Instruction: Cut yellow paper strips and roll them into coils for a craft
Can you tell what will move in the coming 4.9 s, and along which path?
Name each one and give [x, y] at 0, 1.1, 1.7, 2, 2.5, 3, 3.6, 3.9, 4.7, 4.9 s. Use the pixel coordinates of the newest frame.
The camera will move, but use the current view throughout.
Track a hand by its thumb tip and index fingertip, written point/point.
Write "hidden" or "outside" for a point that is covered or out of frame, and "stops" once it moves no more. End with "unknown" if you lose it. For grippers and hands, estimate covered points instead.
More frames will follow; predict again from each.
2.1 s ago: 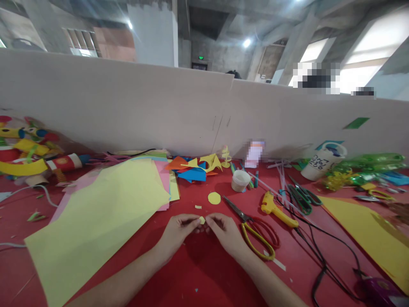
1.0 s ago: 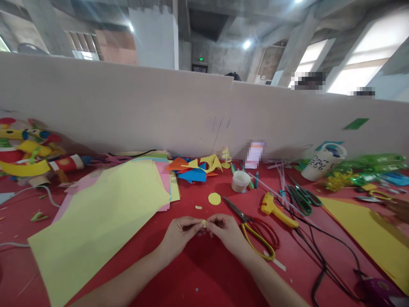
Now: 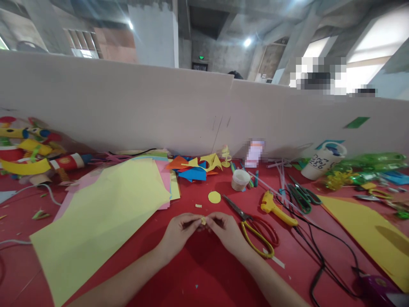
right hand: [205, 218]/[203, 226] [205, 222]/[205, 226] [206, 222]/[205, 224] [209, 219]/[204, 216] [209, 221]/[205, 220] [209, 223]/[205, 224] stops

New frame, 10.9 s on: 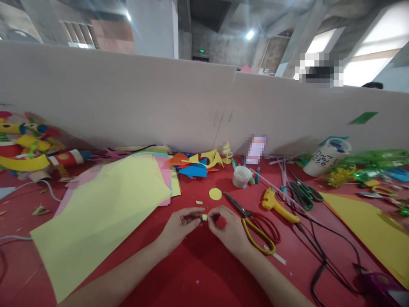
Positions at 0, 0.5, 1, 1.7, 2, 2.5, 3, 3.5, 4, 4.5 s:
small yellow paper coil: [204, 217] [203, 220] [204, 216] [203, 215] [223, 198] [237, 195] stops
pale yellow paper sheet: [102, 215] [102, 215] [102, 215] [102, 215] [102, 215] [93, 211] [113, 233] [145, 241] [145, 238] [146, 237]
left hand: [203, 221]/[205, 212] [202, 220]/[200, 221] [202, 219]/[203, 211] [202, 218]/[202, 215] [197, 216]/[199, 215] [149, 207]/[152, 201] [156, 245]/[172, 240] [174, 271]/[177, 280] [168, 262]/[163, 273] [168, 264]/[176, 255]
right hand: [212, 219]/[209, 220] [209, 220]/[207, 222] [207, 217]/[209, 222] [204, 218]/[205, 222] [224, 201]/[225, 203] [238, 198]/[237, 200] [200, 233]/[194, 219] [201, 262]/[200, 265] [204, 250]/[211, 255] [204, 250]/[212, 254]

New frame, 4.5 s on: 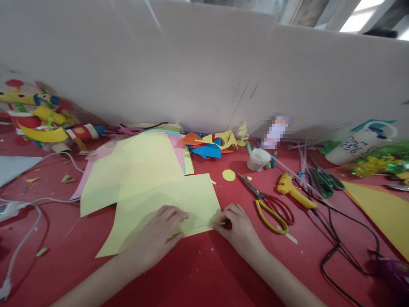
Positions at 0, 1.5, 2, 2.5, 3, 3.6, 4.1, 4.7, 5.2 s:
left hand: [182, 231]/[189, 224] [179, 239]/[206, 233] [181, 234]/[189, 238] [172, 238]/[180, 245] [170, 241]/[178, 244] [158, 241]/[159, 245] [151, 243]/[153, 245] [152, 244]/[150, 248] [137, 247]/[136, 253]
right hand: [214, 222]/[222, 227] [230, 219]/[226, 210] [210, 238]/[201, 235] [206, 246]/[192, 234] [192, 252]/[180, 242] [184, 257]/[172, 239] [180, 261]/[169, 241] [169, 268]/[161, 246] [161, 275]/[152, 247]

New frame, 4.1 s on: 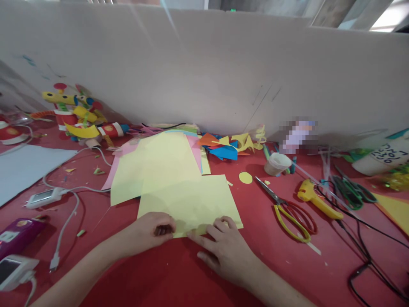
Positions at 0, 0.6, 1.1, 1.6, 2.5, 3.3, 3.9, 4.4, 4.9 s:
pale yellow paper sheet: [186, 207] [186, 208] [187, 208] [188, 207] [186, 208] [185, 209] [185, 210] [185, 209] [189, 156]
left hand: [172, 234]/[173, 236] [173, 235]/[170, 239] [160, 236]/[159, 241] [151, 238]/[149, 246] [141, 242]/[140, 241] [126, 246]/[135, 236] [126, 245]/[136, 235] [121, 247]/[137, 238] [139, 134]/[169, 145]
right hand: [199, 254]/[188, 234] [189, 259]/[181, 238] [182, 265]/[173, 238] [181, 264]/[173, 238] [174, 266]/[166, 240] [207, 251]/[196, 235] [252, 225]/[243, 219] [207, 230]/[207, 230] [269, 176]/[265, 182]

